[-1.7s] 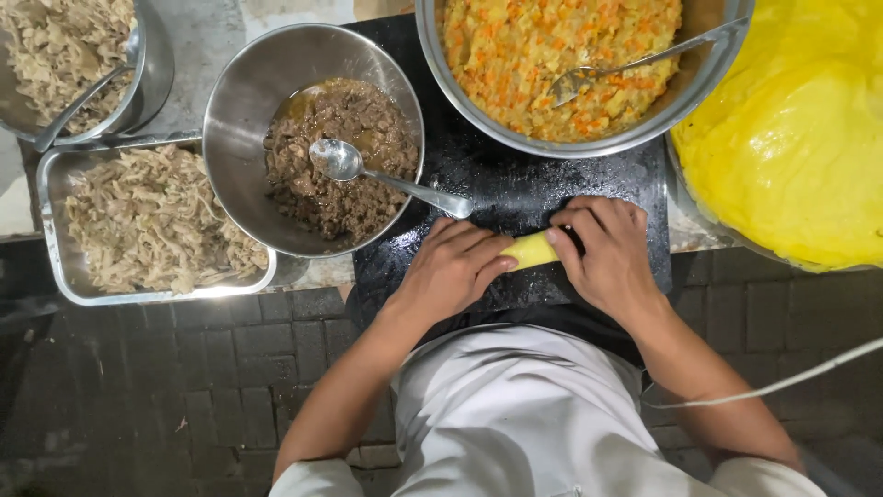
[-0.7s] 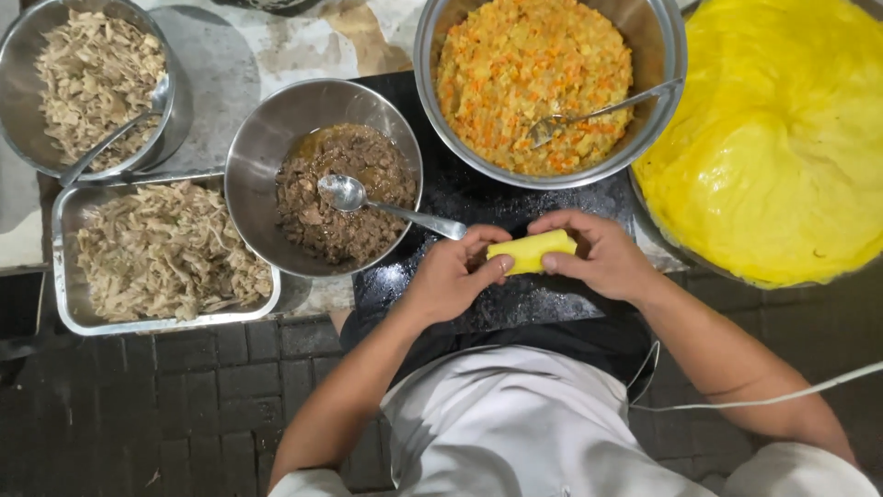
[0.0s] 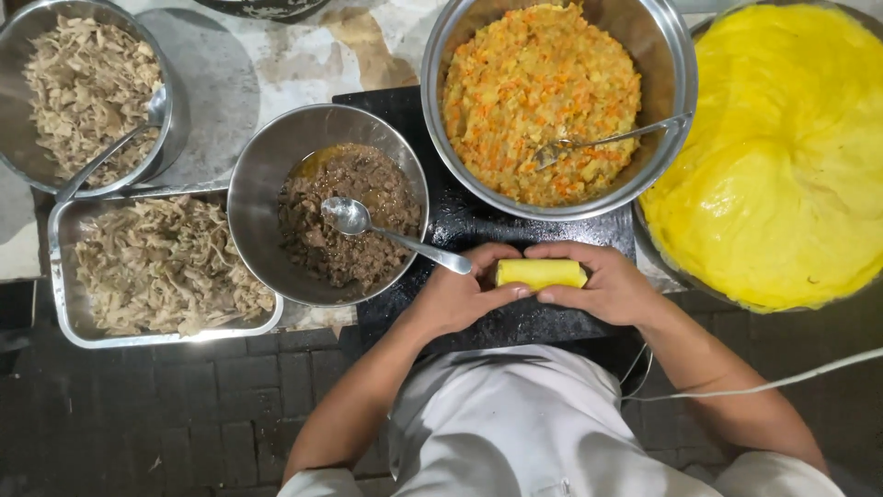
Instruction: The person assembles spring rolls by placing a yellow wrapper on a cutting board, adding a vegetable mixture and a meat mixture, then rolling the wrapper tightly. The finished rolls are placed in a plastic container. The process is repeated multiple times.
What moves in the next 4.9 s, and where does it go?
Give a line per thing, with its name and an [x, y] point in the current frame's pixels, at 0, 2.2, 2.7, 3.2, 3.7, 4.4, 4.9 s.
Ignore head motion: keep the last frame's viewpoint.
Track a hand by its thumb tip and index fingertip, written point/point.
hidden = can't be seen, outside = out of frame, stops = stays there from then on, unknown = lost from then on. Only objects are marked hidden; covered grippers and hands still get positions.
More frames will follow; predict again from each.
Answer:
yellow spring roll: [539, 273] outside outside stops
right hand: [545, 294]/[534, 251] outside [813, 156]/[801, 129] [781, 147]/[793, 149] [762, 180]/[771, 167] [711, 272]/[717, 258] [693, 202]/[707, 198]

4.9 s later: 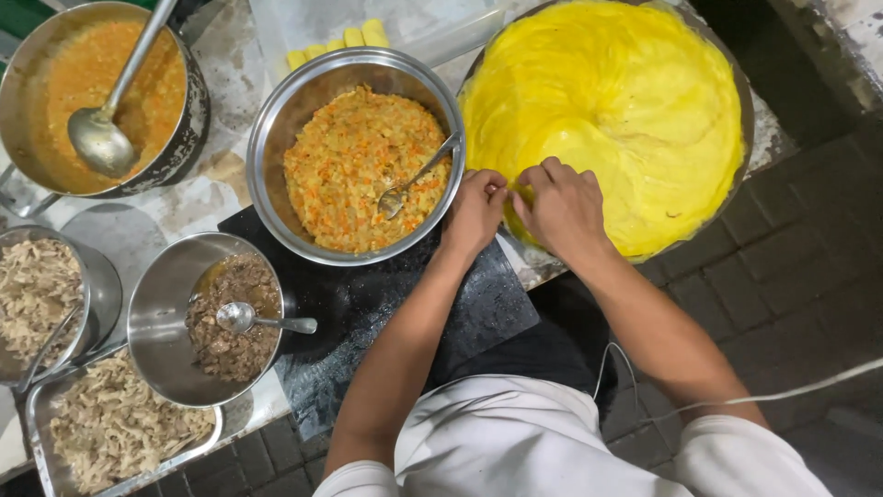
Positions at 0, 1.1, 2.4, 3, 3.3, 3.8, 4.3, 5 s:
left hand: [504, 191]/[504, 186] [519, 198]/[518, 196] [519, 196]/[519, 187] [525, 201]/[522, 190] [520, 202]/[519, 189] [513, 205]/[508, 190] [516, 197]/[518, 188] [537, 207]/[536, 205]
right hand: [513, 192]/[525, 185] [548, 192]/[551, 186] [519, 233]/[536, 208] [535, 209]/[545, 204] [539, 209]/[539, 206] [524, 216]/[533, 209] [538, 213]/[539, 206] [551, 207]/[544, 207]

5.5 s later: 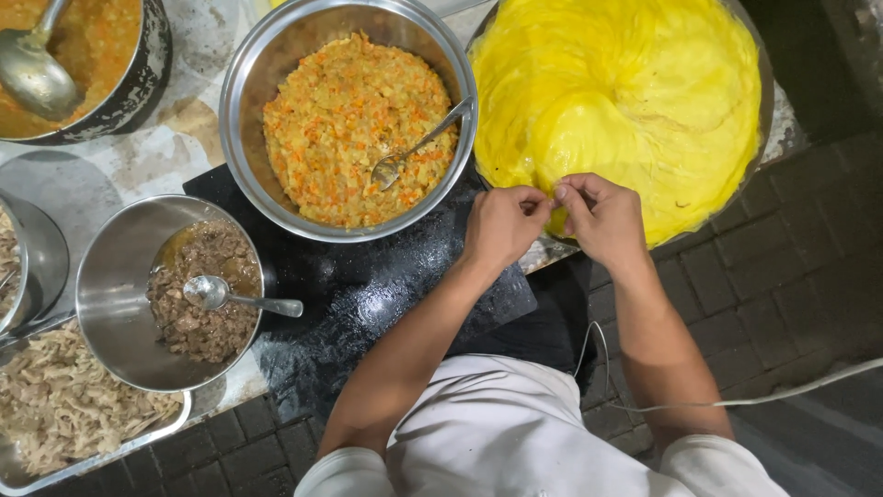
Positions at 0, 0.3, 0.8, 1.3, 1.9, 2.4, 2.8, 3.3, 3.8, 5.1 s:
thin yellow wrapper: [579, 155] [579, 157] [582, 156] [581, 149] [585, 152] [579, 148] [630, 162] [839, 138] [498, 251] [373, 293]
left hand: [548, 201]/[549, 199] [543, 206]/[548, 208] [531, 215]/[527, 216] [572, 193]/[538, 163] [534, 161]/[527, 159] [570, 146]/[539, 118] [538, 134]/[526, 126] [565, 164]/[557, 141] [532, 286]/[488, 227] [312, 299]/[323, 291]
right hand: [560, 189]/[555, 191] [560, 190]/[556, 192] [591, 185]/[588, 185] [609, 172]/[602, 169] [657, 148]/[657, 144] [556, 173]/[584, 147] [690, 138]/[682, 136] outside [517, 269]/[512, 252] [406, 257]/[402, 242]

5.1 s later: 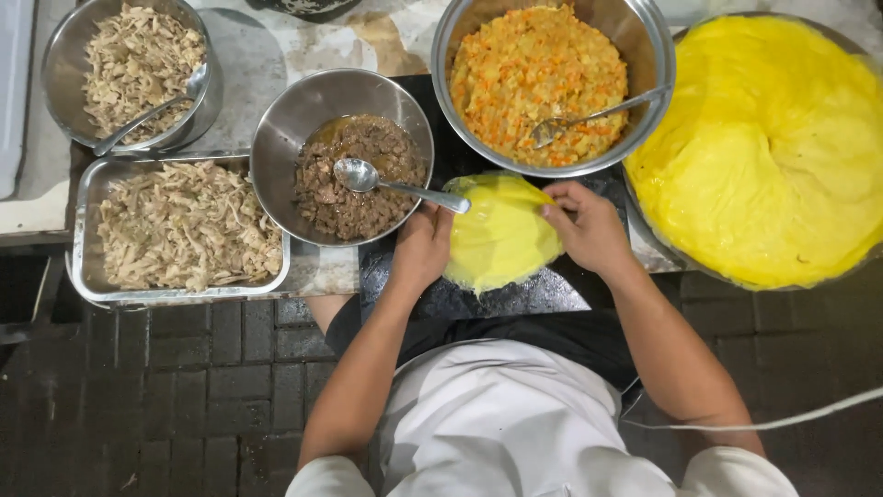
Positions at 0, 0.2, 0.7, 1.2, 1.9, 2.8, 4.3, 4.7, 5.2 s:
metal spoon with patterned handle: [597, 115] [597, 115] [599, 118] [625, 129] [606, 156] [553, 234] [551, 248] [616, 149] [593, 147]
left hand: [452, 213]/[451, 214] [462, 234]/[436, 209] [482, 306]/[483, 274] [480, 293]/[472, 253] [476, 286]/[465, 252] [457, 261]/[460, 243] [501, 253]/[501, 243] [503, 272]/[491, 229] [491, 273]/[484, 235]
right hand: [545, 208]/[544, 194] [562, 217]/[565, 199] [612, 118]/[618, 109] [662, 146]/[632, 125] [654, 156]/[607, 150] [582, 243]/[563, 235] [577, 259]/[566, 251] [638, 171]/[630, 147] [504, 271]/[499, 236]

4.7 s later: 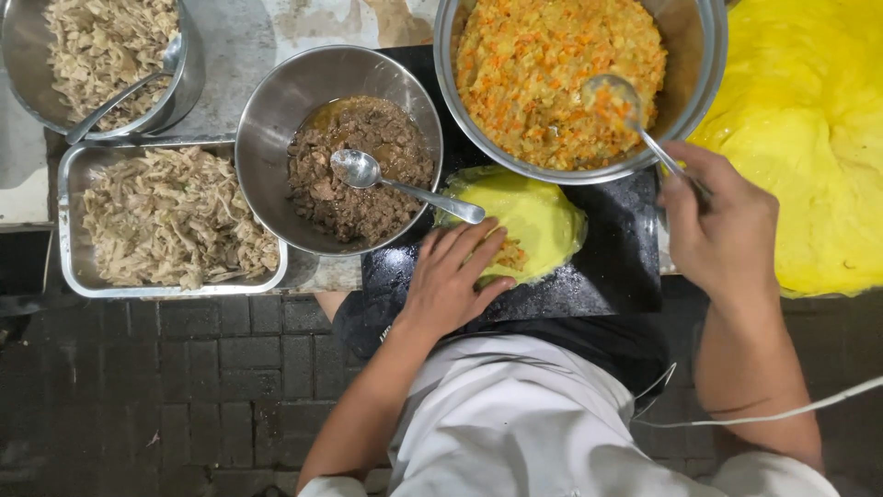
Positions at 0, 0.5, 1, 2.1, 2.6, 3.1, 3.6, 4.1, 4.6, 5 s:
metal spoon with patterned handle: [651, 145] [626, 143] stops
plain shiny metal spoon: [406, 188] [406, 188] [406, 188] [406, 188] [393, 179] [401, 164] [386, 175] [381, 207] [400, 209] [406, 206]
left hand: [515, 280]/[503, 234] [502, 278]/[495, 237] [493, 276]/[491, 240] [480, 290]/[468, 245] [465, 298]/[455, 262] [453, 294]/[446, 267] [455, 294]/[448, 267] [453, 291]/[441, 267] [460, 297]/[452, 269] [396, 332]/[403, 323]
right hand: [677, 178]/[669, 148] [516, 280]/[512, 243] [520, 274]/[514, 240] [549, 295]/[547, 246] [372, 195]/[400, 175] [387, 185]/[403, 166] [391, 172]/[379, 180] [399, 209]/[350, 198] [378, 214]/[384, 208] [384, 213]/[387, 205]

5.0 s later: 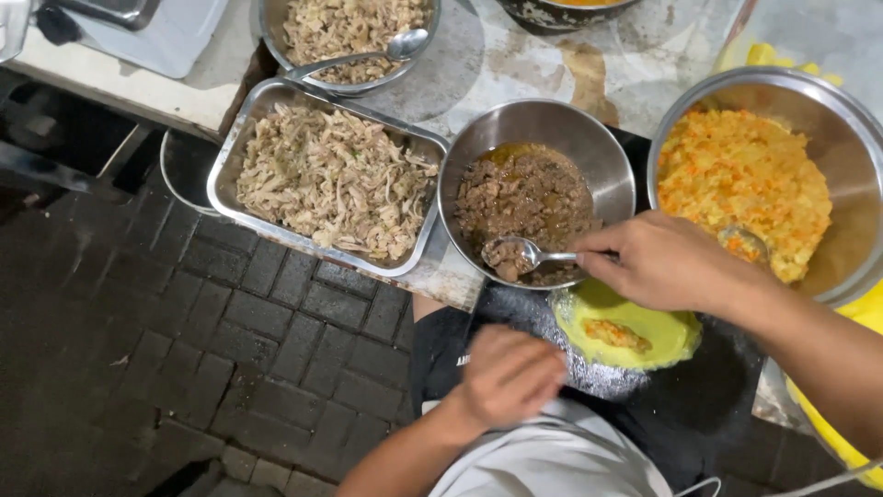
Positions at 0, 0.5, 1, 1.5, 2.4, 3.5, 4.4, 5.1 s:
plain shiny metal spoon: [560, 257] [587, 266] [661, 341] [661, 352] [676, 362] [549, 249] stops
left hand: [564, 375]/[561, 367] [576, 292]/[567, 279] [635, 338]/[633, 329] [643, 347]/[643, 328] [618, 327]/[634, 326] [611, 334]/[614, 316] [607, 334]/[621, 325] [604, 324]/[617, 309]
right hand: [575, 261]/[564, 252] [632, 279]/[608, 270] [705, 363]/[692, 354] [703, 372]/[690, 366] [714, 390]/[703, 373] [642, 348]/[643, 322] [647, 339]/[649, 333] [661, 343]/[655, 328]

